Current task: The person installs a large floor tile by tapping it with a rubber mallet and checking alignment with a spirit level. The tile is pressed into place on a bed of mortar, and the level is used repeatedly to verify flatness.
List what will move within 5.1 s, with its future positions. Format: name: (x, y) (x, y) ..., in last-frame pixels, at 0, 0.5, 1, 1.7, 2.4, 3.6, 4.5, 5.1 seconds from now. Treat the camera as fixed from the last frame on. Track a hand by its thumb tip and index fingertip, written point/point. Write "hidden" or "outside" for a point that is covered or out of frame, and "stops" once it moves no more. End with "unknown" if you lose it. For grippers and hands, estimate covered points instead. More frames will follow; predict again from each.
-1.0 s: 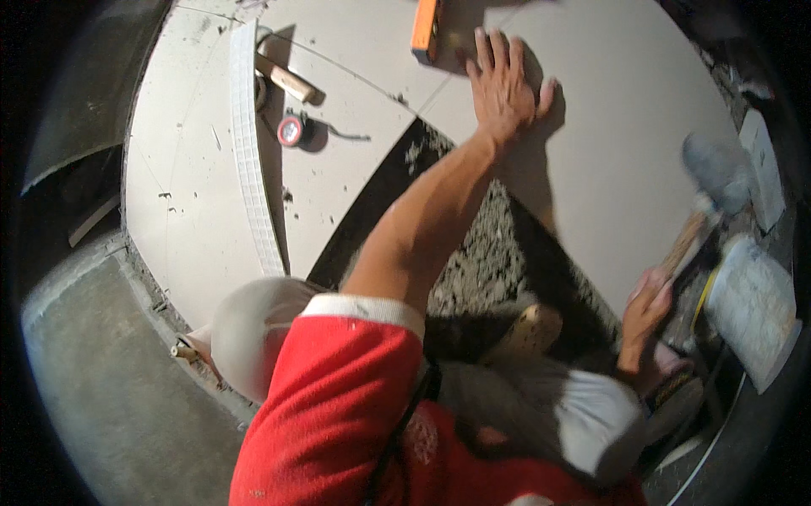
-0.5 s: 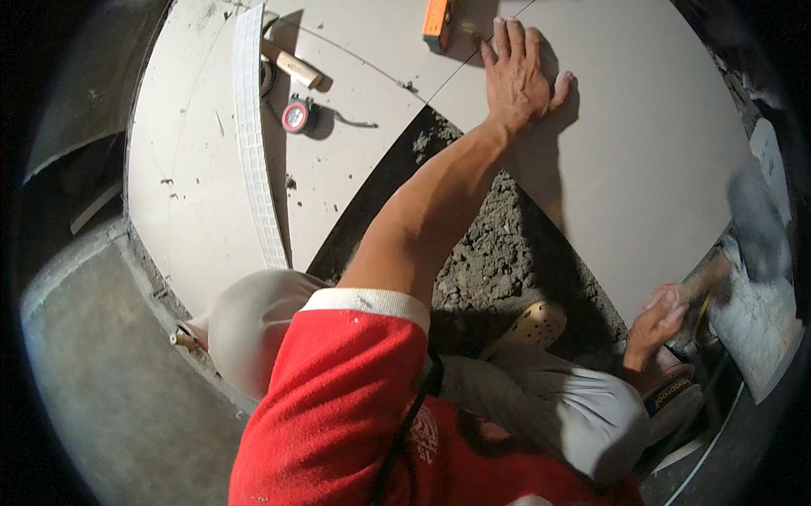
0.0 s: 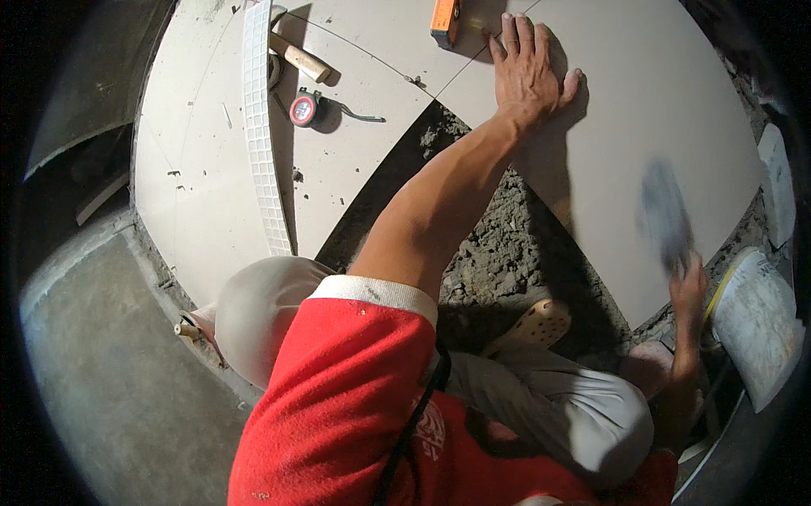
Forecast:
rubber mallet with wooden handle: (672, 238) (726, 164) (750, 223) (729, 163) (710, 150) (795, 274) (707, 128) (695, 180)
left hand: (577, 73)/(535, 24) (577, 74)/(536, 25) (574, 52)/(550, 7) (570, 52)/(540, 8) (581, 34)/outside (583, 24)/outside (582, 25)/outside (552, 83)/(505, 41)
right hand: (678, 258)/(688, 252) (706, 230)/(718, 228) (704, 255)/(687, 238) (689, 196)/(673, 179) (678, 187)/(656, 184) (747, 201)/(732, 180) (678, 172)/(656, 175) (652, 246)/(641, 242)

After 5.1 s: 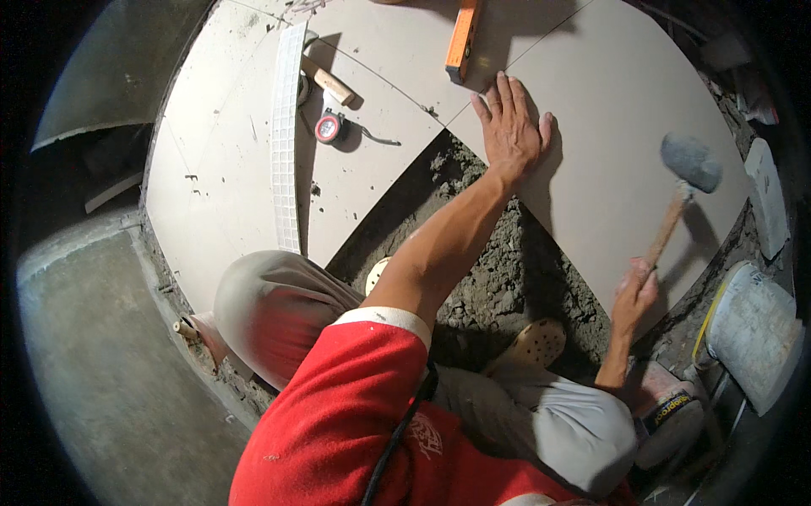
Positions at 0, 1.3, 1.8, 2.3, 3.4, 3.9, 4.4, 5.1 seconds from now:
rubber mallet with wooden handle: (681, 199) (726, 239) (654, 201) (616, 193) stops
orange spirit level: (463, 32) (463, 32) (463, 32) (463, 32) (670, 36) (702, 107) (693, 100) (694, 102)
left hand: (548, 116)/(508, 79) (555, 114)/(514, 78) (554, 116)/(515, 79) (527, 119)/(508, 87) (513, 117)/(498, 84) (509, 115)/(495, 82) stops
right hand: (642, 264)/(632, 263) (694, 289)/(695, 293) (649, 260)/(662, 259) (623, 229)/(640, 220) (650, 71)/(656, 54) (703, 146)/(711, 127) (701, 138)/(707, 119) (725, 182)/(741, 161)

